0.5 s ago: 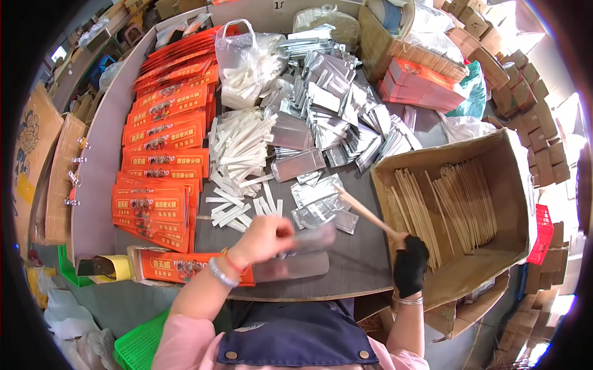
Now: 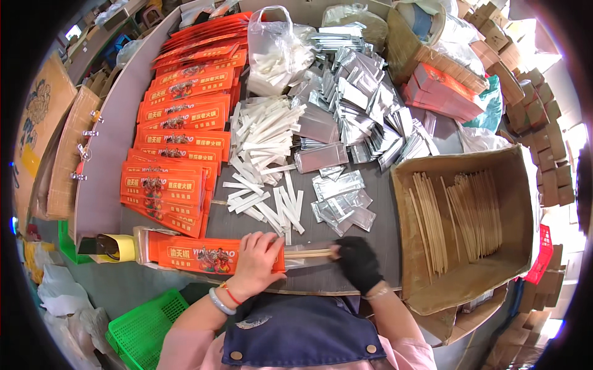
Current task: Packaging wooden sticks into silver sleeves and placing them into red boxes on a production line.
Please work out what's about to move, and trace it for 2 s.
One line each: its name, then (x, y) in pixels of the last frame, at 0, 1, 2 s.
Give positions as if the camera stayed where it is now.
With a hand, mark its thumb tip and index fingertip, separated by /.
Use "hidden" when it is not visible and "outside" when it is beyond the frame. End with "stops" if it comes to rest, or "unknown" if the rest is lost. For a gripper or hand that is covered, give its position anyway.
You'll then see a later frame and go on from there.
red printed sleeve: (215, 255) (160, 182) (160, 182)
left hand: (283, 274)/(285, 243) (271, 261)/(243, 226) (327, 195)/(321, 186)
right hand: (336, 258)/(337, 251) (325, 280)/(335, 250) (424, 253)/(429, 250)

